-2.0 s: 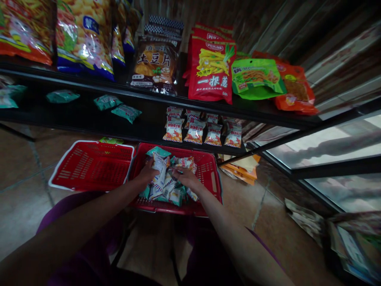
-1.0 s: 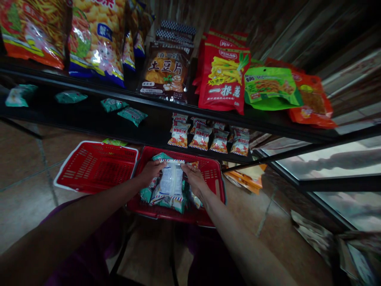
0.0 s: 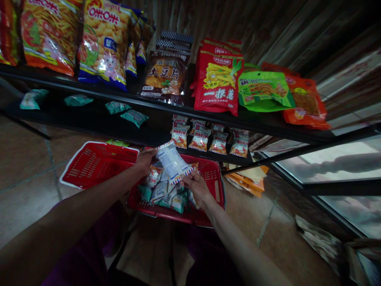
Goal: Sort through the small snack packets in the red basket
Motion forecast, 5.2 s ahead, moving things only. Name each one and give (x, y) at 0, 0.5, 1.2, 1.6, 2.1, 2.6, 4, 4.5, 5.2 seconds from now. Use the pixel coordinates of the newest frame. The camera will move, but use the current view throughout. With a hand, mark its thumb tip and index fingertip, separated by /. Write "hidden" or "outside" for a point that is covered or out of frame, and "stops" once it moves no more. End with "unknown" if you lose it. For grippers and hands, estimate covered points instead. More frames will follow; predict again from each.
white and orange snack packet: (173, 163) (176, 161) (178, 166) (176, 165) (177, 168) (186, 177) (176, 152) (175, 156) (170, 158)
left hand: (160, 149)/(156, 152) (161, 151)/(158, 154) (162, 159)/(160, 157) (160, 158)/(158, 158) (161, 166)/(161, 158) (176, 195)/(174, 184) (177, 164)/(175, 155) (169, 156)/(169, 157) (156, 143)/(154, 146)
right hand: (179, 176)/(184, 178) (184, 175)/(186, 175) (194, 171)/(195, 170) (194, 168)/(191, 171) (193, 164)/(193, 161) (194, 160)/(192, 159) (176, 166)/(182, 167) (175, 165)/(180, 168) (172, 174)/(177, 174)

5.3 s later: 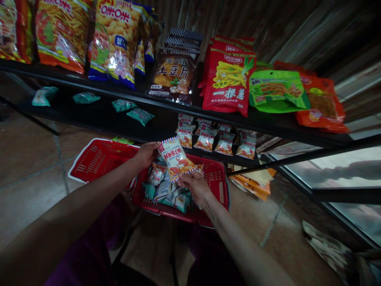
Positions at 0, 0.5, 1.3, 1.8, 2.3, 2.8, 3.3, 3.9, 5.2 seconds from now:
white and orange snack packet: (176, 159) (170, 166) (174, 162) (174, 163) (178, 156) (179, 152) (179, 156) (177, 163) (177, 165)
right hand: (177, 174)/(182, 175) (178, 181)/(182, 182) (190, 165)/(191, 168) (189, 167)/(191, 167) (188, 173)/(184, 173) (184, 178)/(178, 175) (189, 168)/(192, 171) (183, 171)/(189, 177) (178, 180)/(183, 182)

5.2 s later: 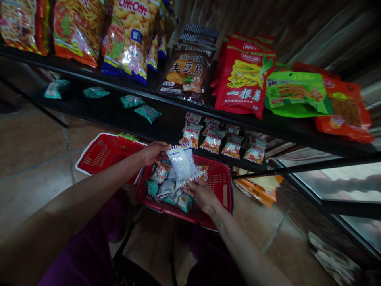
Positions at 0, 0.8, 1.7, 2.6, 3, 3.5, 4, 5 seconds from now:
white and orange snack packet: (184, 164) (176, 168) (177, 165) (178, 169) (176, 170) (175, 176) (175, 174) (183, 169)
left hand: (174, 147)/(170, 149) (174, 150)/(173, 153) (170, 145)/(169, 147) (171, 153)/(169, 151) (172, 155)/(171, 153) (169, 159)/(172, 157) (172, 159)/(168, 158) (171, 153)/(167, 155)
right hand: (184, 180)/(188, 182) (184, 182)/(188, 188) (196, 173)/(199, 177) (198, 172)/(200, 175) (197, 174)/(197, 167) (188, 177)/(184, 169) (181, 204)/(181, 167) (195, 168)/(189, 167)

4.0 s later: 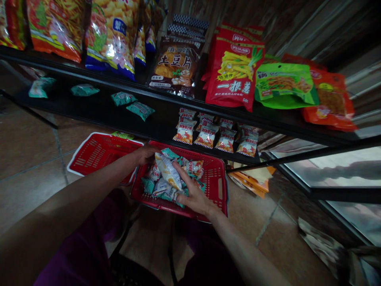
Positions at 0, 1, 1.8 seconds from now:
white and orange snack packet: (168, 171) (177, 165) (167, 159)
left hand: (166, 156)/(161, 155) (164, 150)/(161, 152) (158, 140)/(155, 142)
right hand: (174, 199)/(174, 164) (188, 164)/(182, 162) (175, 167)/(176, 163)

